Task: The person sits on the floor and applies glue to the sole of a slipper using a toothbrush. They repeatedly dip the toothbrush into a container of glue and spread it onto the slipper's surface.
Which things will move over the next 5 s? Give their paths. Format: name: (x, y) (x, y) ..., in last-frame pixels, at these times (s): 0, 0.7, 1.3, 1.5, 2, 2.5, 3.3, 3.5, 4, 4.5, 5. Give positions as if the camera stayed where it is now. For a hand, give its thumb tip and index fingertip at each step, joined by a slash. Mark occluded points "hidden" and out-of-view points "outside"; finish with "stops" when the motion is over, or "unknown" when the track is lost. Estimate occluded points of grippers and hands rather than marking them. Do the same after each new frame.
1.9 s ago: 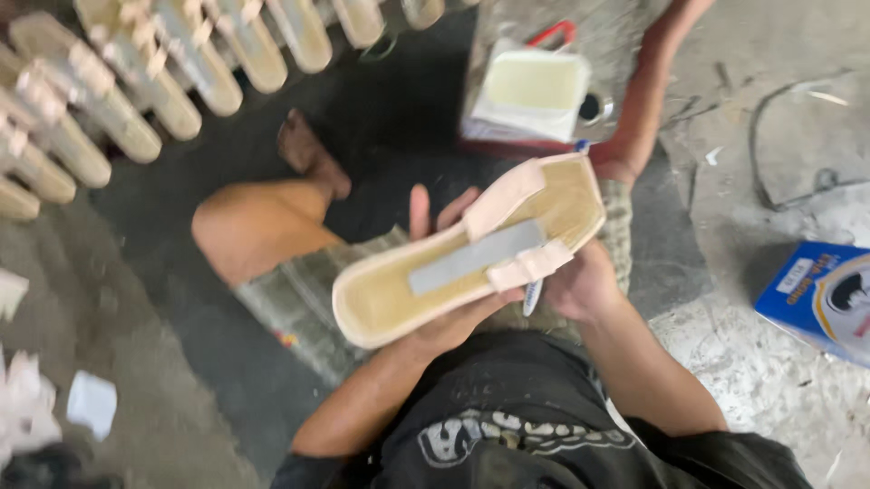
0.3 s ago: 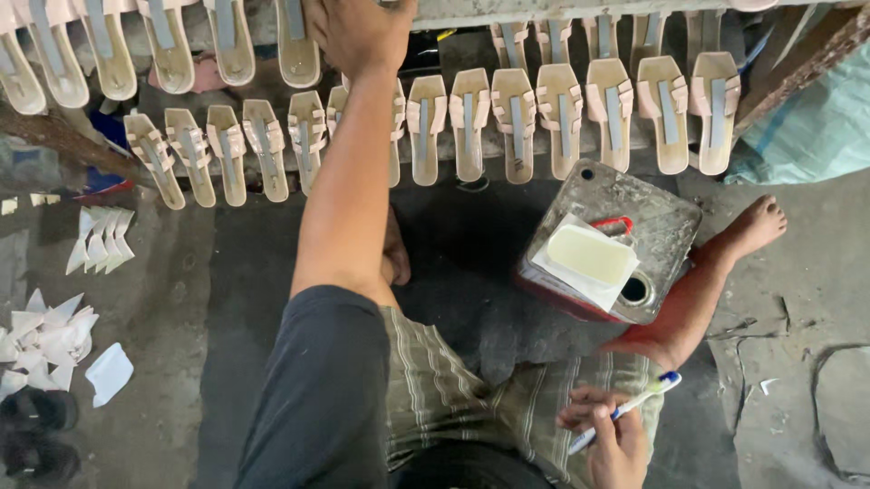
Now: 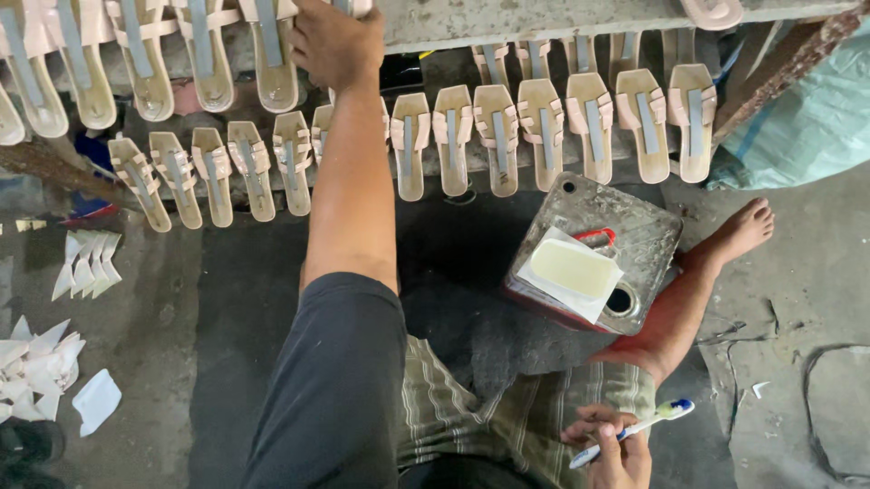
pink slipper with grey shank: (347, 8) (346, 33) (346, 33) (346, 33) (346, 33) hidden hidden hidden hidden hidden hidden
pink slipper with grey shank: (711, 11) outside (553, 230) (546, 329) (474, 403) (455, 378) (492, 363) (495, 367) (494, 372) (500, 389) (500, 408)
blue and white toothbrush: (632, 431) (600, 443) (603, 399) (567, 386) (537, 428) (610, 296) (548, 414) (538, 413) (533, 444) (540, 447) (540, 464)
left hand: outside (722, 7)/outside (504, 291)/(504, 273) (511, 394)/(508, 375) (434, 320)/(496, 322) (465, 419)/(440, 333) (499, 426)/(469, 378) (501, 439)/(480, 394) (499, 439)/(474, 390) (499, 456)/(479, 393) (492, 476)/(480, 386)
right hand: (606, 410)/(607, 408) (572, 434)/(572, 434) (566, 398)/(577, 406) (521, 387)/(542, 394) (493, 463)/(517, 456) (621, 310)/(619, 298) (557, 424)/(552, 405) (544, 421)/(540, 405) (533, 442)/(532, 434) (538, 441)/(539, 436) (543, 455)/(544, 450)

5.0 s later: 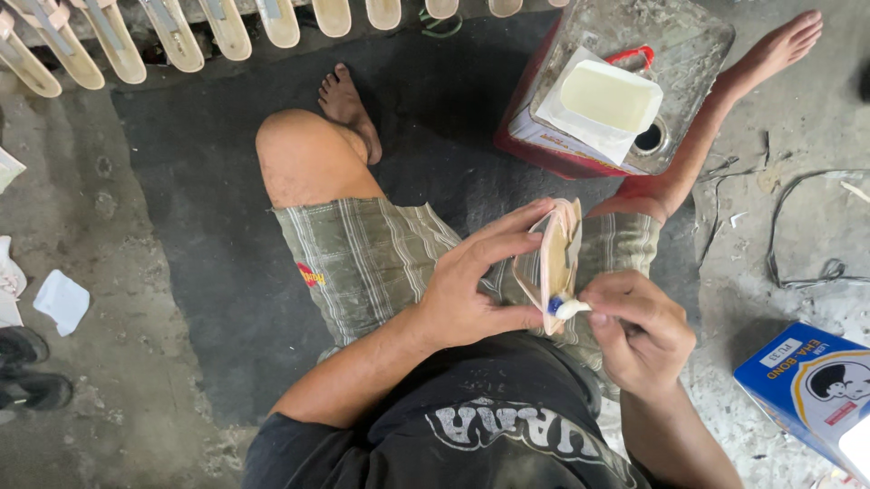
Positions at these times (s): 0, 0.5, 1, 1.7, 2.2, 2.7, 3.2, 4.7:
pink slipper with grey shank: (556, 261) (560, 272) (564, 295) (570, 332) (558, 337) (538, 340) (513, 272) (540, 299)
blue and white toothbrush: (593, 310) (601, 310) (609, 298) (607, 303) (669, 342) (652, 123) (651, 178) (587, 296)
left hand: (547, 327)/(538, 240) (552, 337)/(549, 235) (550, 358)/(559, 235) (546, 361)/(570, 240) (540, 317)/(566, 229) (516, 334)/(533, 265) (495, 247)/(483, 185) (525, 284)/(520, 206)
right hand: (595, 302)/(597, 296) (600, 306)/(603, 299) (613, 294)/(618, 288) (616, 297)/(621, 288) (674, 321)/(658, 308) (654, 135)/(658, 124) (663, 190)/(664, 176) (588, 297)/(591, 286)

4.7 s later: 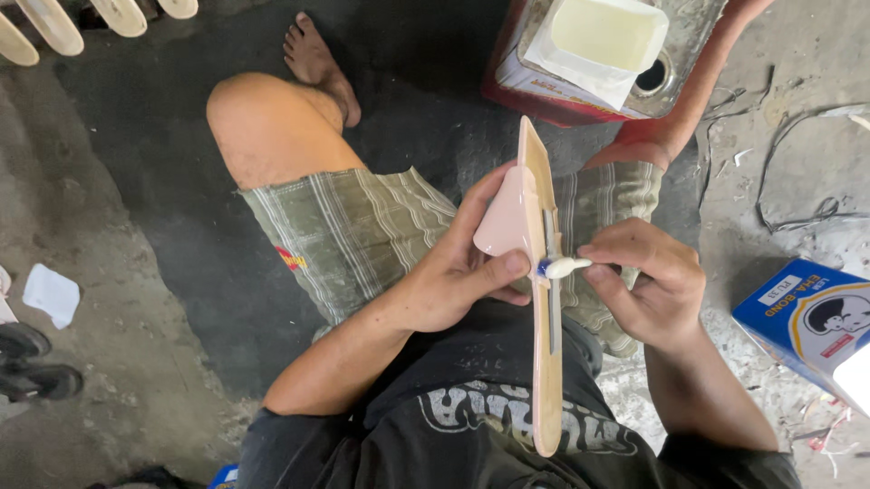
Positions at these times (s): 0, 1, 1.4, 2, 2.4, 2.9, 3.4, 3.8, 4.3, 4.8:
pink slipper with grey shank: (537, 272) (553, 283) (559, 265) (523, 241) (525, 256) (553, 189) (554, 174) (508, 183) (481, 197) (514, 222)
blue and white toothbrush: (587, 262) (620, 287) (624, 289) (607, 328) (578, 225) (661, 319) (769, 222) (656, 62) (672, 113) (553, 270)
left hand: (520, 258)/(511, 169) (546, 275)/(517, 164) (552, 256)/(526, 154) (511, 231)/(479, 137) (491, 230)/(482, 156) (511, 165)/(491, 102) (541, 247)/(515, 140) (518, 258)/(484, 157) (511, 215)/(484, 169) (516, 232)/(502, 235)
right hand: (589, 263)/(592, 252) (625, 286)/(633, 279) (629, 286)/(638, 280) (605, 326)/(606, 311) (582, 239)/(587, 225) (604, 256)/(637, 259) (695, 231)/(715, 203) (669, 84)/(670, 66) (683, 123)/(684, 105) (567, 276)/(559, 257)

